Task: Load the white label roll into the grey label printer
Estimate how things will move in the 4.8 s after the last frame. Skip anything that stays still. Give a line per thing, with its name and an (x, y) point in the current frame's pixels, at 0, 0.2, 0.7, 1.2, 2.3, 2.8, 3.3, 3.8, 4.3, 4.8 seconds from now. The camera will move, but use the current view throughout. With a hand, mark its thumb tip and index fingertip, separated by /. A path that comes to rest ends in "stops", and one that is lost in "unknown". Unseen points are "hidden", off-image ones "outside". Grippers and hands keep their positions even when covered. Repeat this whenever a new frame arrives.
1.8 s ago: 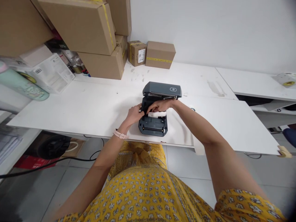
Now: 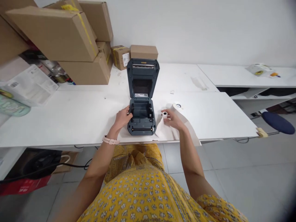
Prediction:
grey label printer with hinged lid: (142, 99) (142, 99) (142, 99) (142, 100) (141, 99) (142, 100) (142, 98) (142, 99) (142, 100) (142, 113)
large white label roll: (177, 110) (177, 110) (177, 110) hidden (141, 111) stops
left hand: (131, 115)/(133, 106) (131, 115)/(133, 106) (133, 115)/(132, 105) (134, 114)/(131, 105) (131, 113)/(131, 105) (131, 113)/(131, 106) (132, 113)/(131, 106) (134, 115)/(132, 108) (138, 126)/(129, 114) (125, 119)/(120, 110)
right hand: (165, 120)/(162, 113) (163, 118)/(161, 108) (191, 115)/(189, 103) unknown

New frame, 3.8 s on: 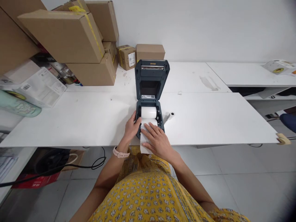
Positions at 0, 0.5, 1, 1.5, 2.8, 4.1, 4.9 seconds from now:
grey label printer with hinged lid: (149, 101) (149, 103) (150, 117) (151, 117) (149, 118) (150, 103) (148, 101)
left hand: (141, 118)/(138, 110) (145, 129)/(135, 117) (132, 123)/(127, 113) (143, 124)/(139, 116) (131, 134)/(133, 135) (136, 113)/(133, 107) (138, 118)/(138, 113)
right hand: (142, 145)/(140, 131) (181, 56)/(170, 56) (164, 123)/(160, 121) (160, 129)/(161, 120) (150, 131)/(150, 126) (166, 69)/(165, 60) (149, 120)/(141, 105)

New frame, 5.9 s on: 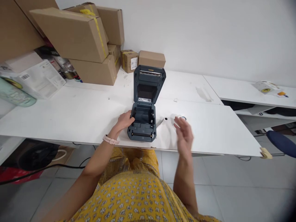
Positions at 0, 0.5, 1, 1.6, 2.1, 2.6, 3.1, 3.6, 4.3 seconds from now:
small white paper roll: (166, 121) (168, 117) (142, 120) (141, 121) (142, 122) stops
left hand: (132, 118)/(134, 115) (132, 119)/(134, 114) (135, 118)/(134, 112) (136, 117)/(135, 111) (134, 118)/(139, 116) (139, 119)/(140, 116) (141, 120)/(143, 118) (141, 121)/(143, 119) (142, 122)/(145, 118)
right hand: (180, 128)/(182, 119) (169, 121)/(167, 115) (142, 121)/(138, 117) (143, 122)/(138, 118) (140, 125)/(139, 122) (138, 127)/(139, 119) (139, 128)/(138, 114) (145, 122)/(139, 115) (148, 115)/(146, 112)

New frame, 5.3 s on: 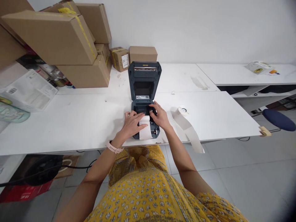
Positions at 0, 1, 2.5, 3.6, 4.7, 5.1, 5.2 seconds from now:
grey label printer with hinged lid: (144, 101) (144, 101) (145, 116) (145, 117) (146, 116) (144, 105) (144, 103)
left hand: (147, 124)/(146, 115) (148, 125)/(147, 114) (137, 148)/(140, 146) (150, 142)/(151, 148) (126, 117)/(131, 109) (133, 111)/(130, 104) (135, 115)/(132, 107)
right hand: (152, 112)/(149, 106) (150, 111)/(148, 107) (160, 114)/(153, 112) (153, 124)/(158, 114) (166, 125)/(159, 111) (162, 82)/(165, 65) (159, 77)/(166, 60)

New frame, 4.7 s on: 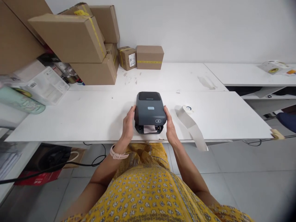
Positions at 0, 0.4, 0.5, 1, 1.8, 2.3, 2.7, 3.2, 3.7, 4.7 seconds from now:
grey label printer with hinged lid: (150, 112) (149, 102) (148, 100) stops
small white paper roll: hidden (148, 115) (148, 115) (148, 115) (174, 116) stops
large white label roll: (186, 112) (186, 112) (186, 112) (186, 112) (186, 112) (188, 112) (170, 111) (147, 109) stops
left hand: (132, 111)/(136, 105) (137, 106)/(135, 100) (140, 111)/(137, 103) (141, 113)/(138, 103) (136, 113)/(136, 102) stops
right hand: (169, 120)/(163, 107) (167, 78)/(171, 63) (164, 74)/(172, 58) (148, 115)/(143, 114) (174, 120)/(171, 109) (192, 116)/(192, 104) unknown

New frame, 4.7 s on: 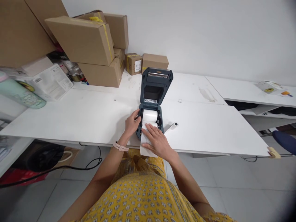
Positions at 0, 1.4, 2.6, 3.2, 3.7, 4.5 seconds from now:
grey label printer with hinged lid: (152, 105) (152, 105) (152, 119) stops
left hand: (140, 117)/(140, 110) (147, 131)/(137, 119) (144, 124)/(141, 118) (144, 125)/(141, 117) (149, 150)/(149, 152) (145, 145)/(143, 149)
right hand: (141, 145)/(141, 130) (184, 64)/(169, 64) (161, 128)/(164, 119) (160, 129)/(167, 119) (159, 131)/(164, 118) (152, 123)/(157, 112)

